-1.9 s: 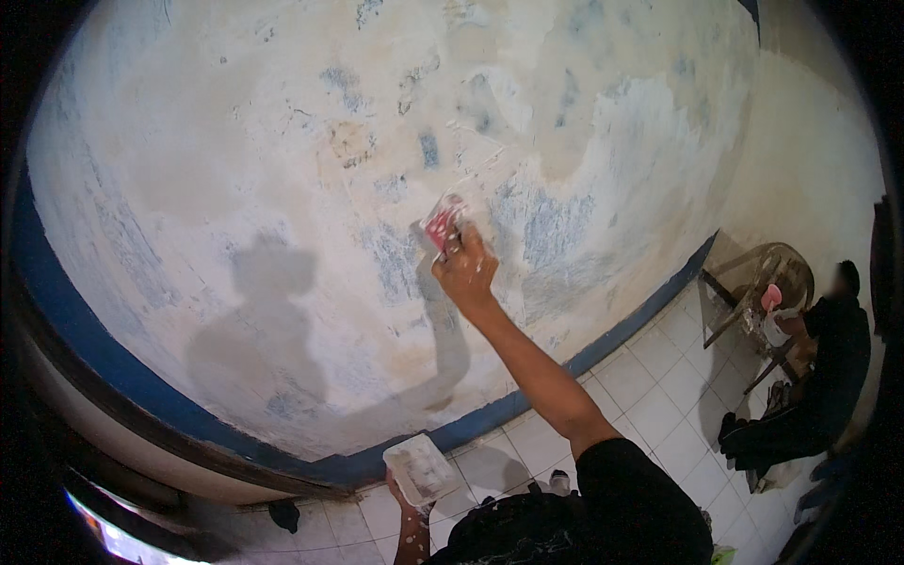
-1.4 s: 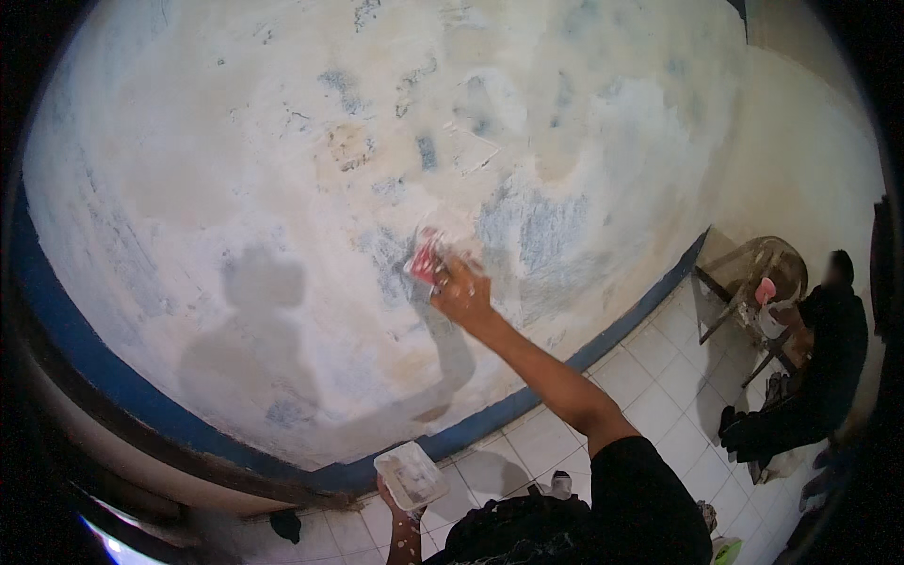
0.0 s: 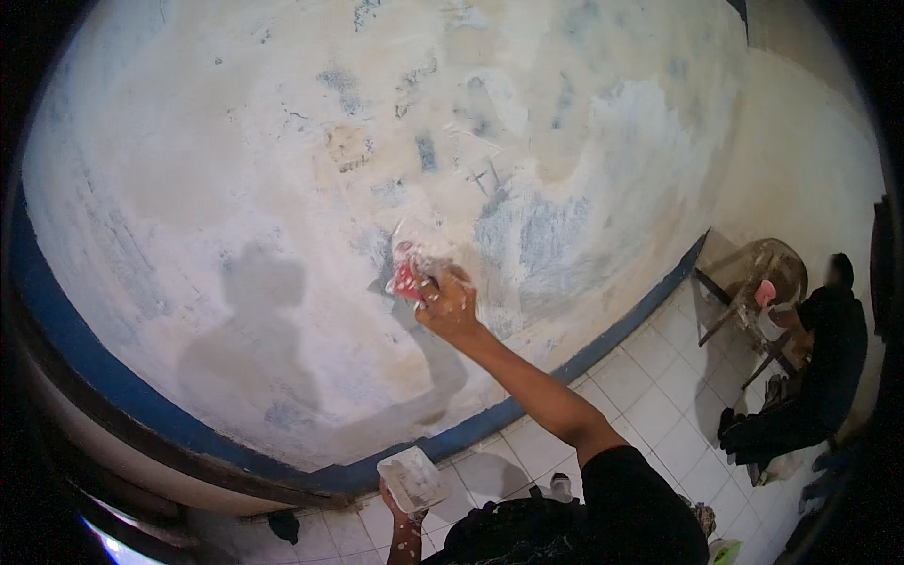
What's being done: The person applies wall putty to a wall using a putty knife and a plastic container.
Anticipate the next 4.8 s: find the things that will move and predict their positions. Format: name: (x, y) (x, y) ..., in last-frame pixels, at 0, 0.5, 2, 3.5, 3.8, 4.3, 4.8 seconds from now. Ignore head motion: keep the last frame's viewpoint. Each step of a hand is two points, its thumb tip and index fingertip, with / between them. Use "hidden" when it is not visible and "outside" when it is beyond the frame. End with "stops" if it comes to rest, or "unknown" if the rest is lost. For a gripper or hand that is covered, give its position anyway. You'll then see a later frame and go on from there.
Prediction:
red putty knife: (408, 268) (435, 259) (500, 217) (539, 219) (436, 234) (494, 187) (507, 211)
white plastic putty container: (414, 480) (405, 488) (401, 478) stops
left hand: (380, 476)/(401, 459) (372, 488)/(392, 470) (369, 480)/(390, 462) stops
right hand: (434, 286)/(435, 262) (447, 287)/(447, 265) (497, 252)/(495, 232) (531, 231)/(533, 215) (447, 272)/(446, 237) (498, 220)/(499, 200) (510, 235)/(505, 208)

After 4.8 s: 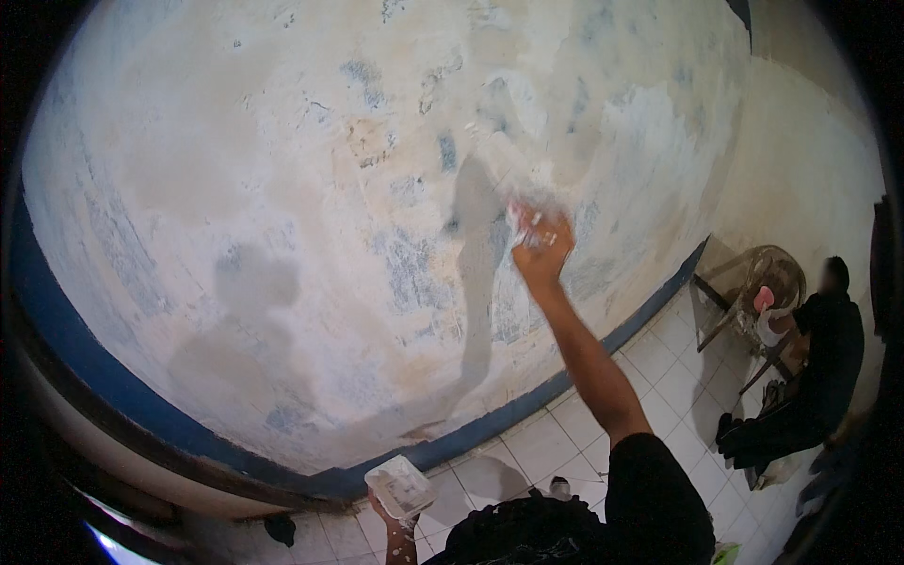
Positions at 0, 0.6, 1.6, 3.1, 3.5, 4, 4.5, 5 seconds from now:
red putty knife: (521, 213) (481, 250) (422, 263) (499, 277) (441, 328) (528, 232) (538, 168) (509, 261)
right hand: (523, 237)/(519, 211) (482, 259)/(480, 239) (448, 287)/(439, 262) (502, 288)/(498, 275) (466, 340)/(461, 325) (528, 264)/(535, 246) (543, 210)/(548, 192) (510, 277)/(514, 264)

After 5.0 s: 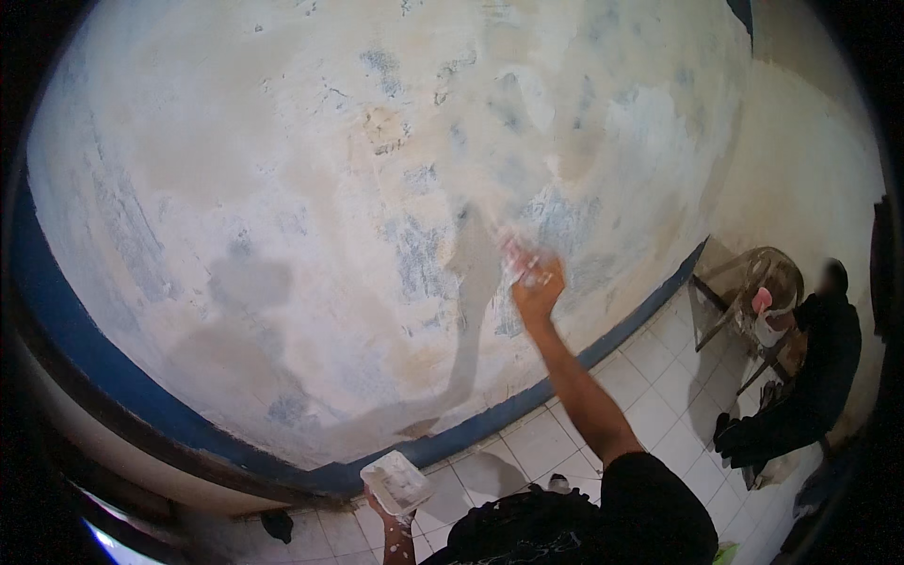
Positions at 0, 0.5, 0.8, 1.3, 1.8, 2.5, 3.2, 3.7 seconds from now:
red putty knife: (514, 253) (498, 275) (498, 206) (463, 416) (540, 416) (591, 368) (601, 366) (609, 360)
white plastic putty container: (397, 483) (399, 482) (404, 481) (421, 475) (523, 442) (550, 412) (562, 403) (584, 395)
left hand: (366, 486)/(382, 468) (367, 485)/(384, 467) (368, 484)/(387, 466) (390, 477)/(411, 461) (492, 438)/(506, 429) (525, 424)/(532, 407) (543, 415)/(539, 401) (571, 399)/(568, 387)
right hand: (515, 268)/(518, 255) (513, 283)/(507, 265) (498, 241)/(502, 218) (479, 424)/(476, 412) (550, 430)/(547, 412) (602, 369)/(594, 355) (609, 367)/(605, 348) (616, 361)/(613, 347)

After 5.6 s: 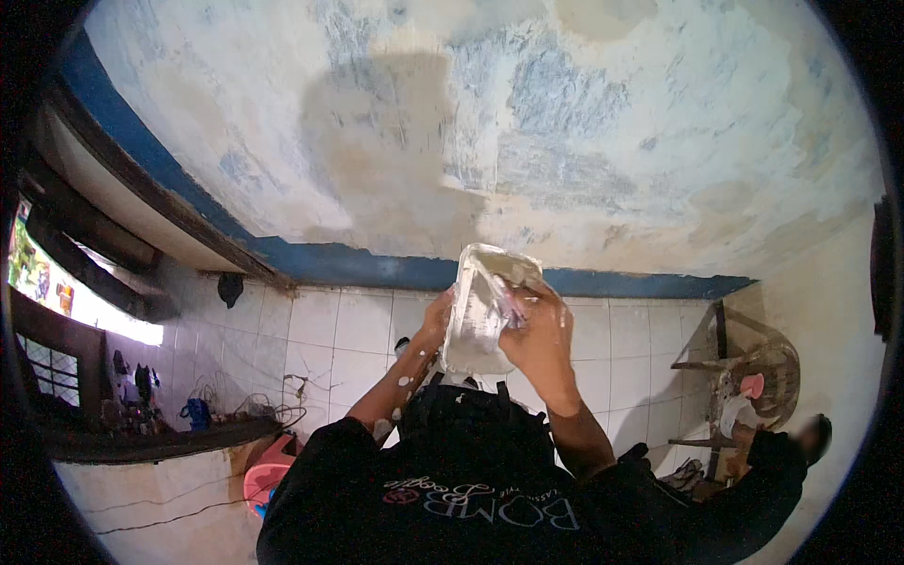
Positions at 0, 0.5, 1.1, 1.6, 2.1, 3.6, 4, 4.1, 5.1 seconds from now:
red putty knife: (501, 294) (478, 316) (517, 282) (513, 284) (512, 287) (519, 304) (501, 317) (499, 317) (488, 303)
white plastic putty container: (484, 309) (486, 294) (475, 291) (474, 292) (473, 288) (456, 287) (463, 283) (458, 279) (444, 325)
left hand: (449, 286)/(475, 282) (444, 274)/(478, 269) (447, 283)/(469, 270) (460, 297)/(472, 272) (465, 299)/(466, 267) (424, 304)/(452, 279) (446, 302)/(449, 276) (444, 302)/(447, 273) (429, 334)/(436, 309)
right hand: (510, 320)/(502, 291) (500, 333)/(490, 311) (531, 296)/(530, 285) (523, 300)/(519, 279) (517, 305)/(515, 285) (526, 319)/(528, 308) (509, 332)/(511, 324) (506, 328)/(507, 320) (503, 316)/(506, 305)

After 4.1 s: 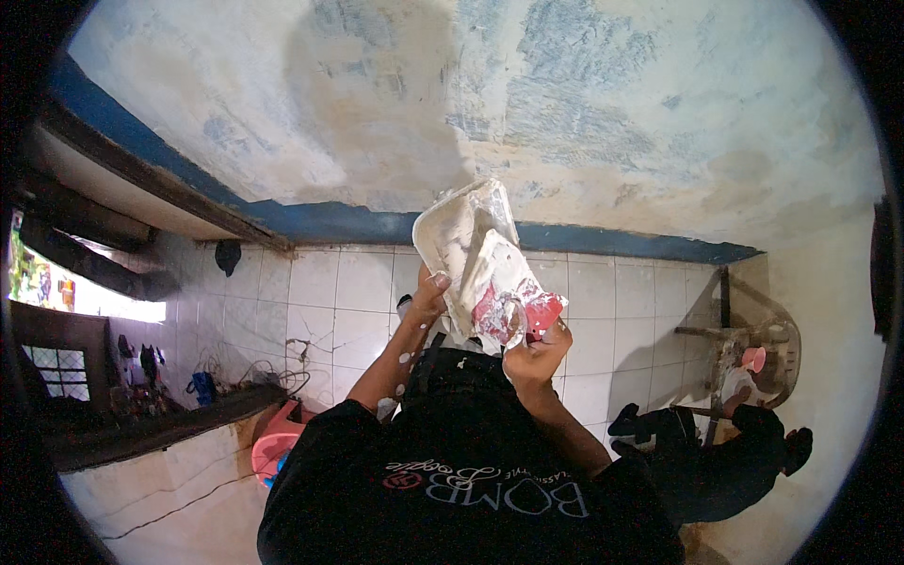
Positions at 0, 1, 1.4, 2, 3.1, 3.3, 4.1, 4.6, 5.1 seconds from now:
red putty knife: (507, 297) (495, 282) (531, 180) hidden hidden hidden hidden hidden hidden
white plastic putty container: (460, 249) (445, 298) (398, 290) (308, 267) (278, 248) stops
left hand: (445, 278)/(447, 240) (428, 310)/(436, 278) (357, 301)/(387, 276) (275, 274)/(299, 250) (249, 251)/(275, 230) (243, 252)/(268, 232) (251, 246)/(278, 227) (244, 253)/(269, 233) unknown
right hand: (516, 310)/(517, 301) (512, 298)/(516, 283) (568, 223)/(567, 205) unknown

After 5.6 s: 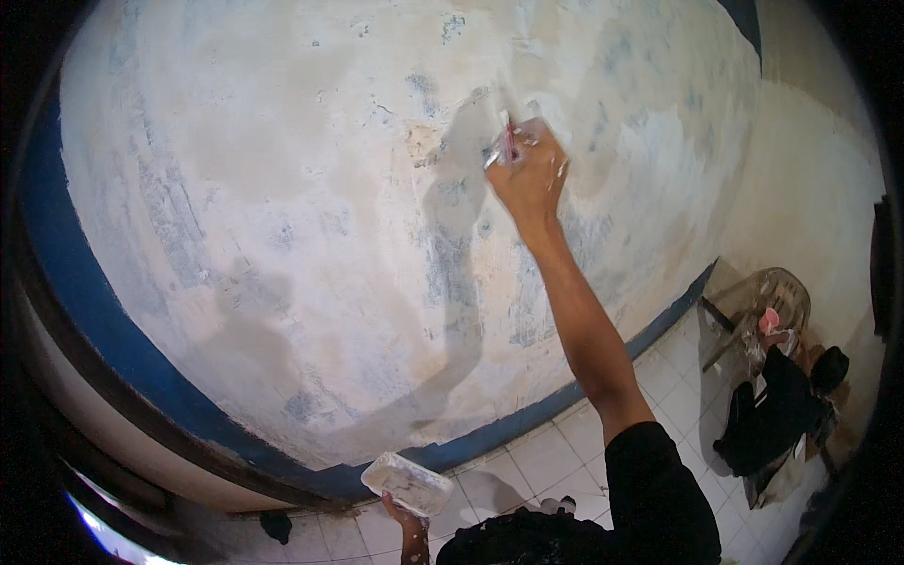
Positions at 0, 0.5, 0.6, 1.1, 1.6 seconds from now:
red putty knife: (508, 138) (529, 115) (498, 119) (474, 146) (554, 140)
right hand: (490, 151)/(493, 145) (512, 128)/(523, 130) (494, 135)/(505, 136) (480, 171)/(483, 154) (548, 145)/(554, 149)

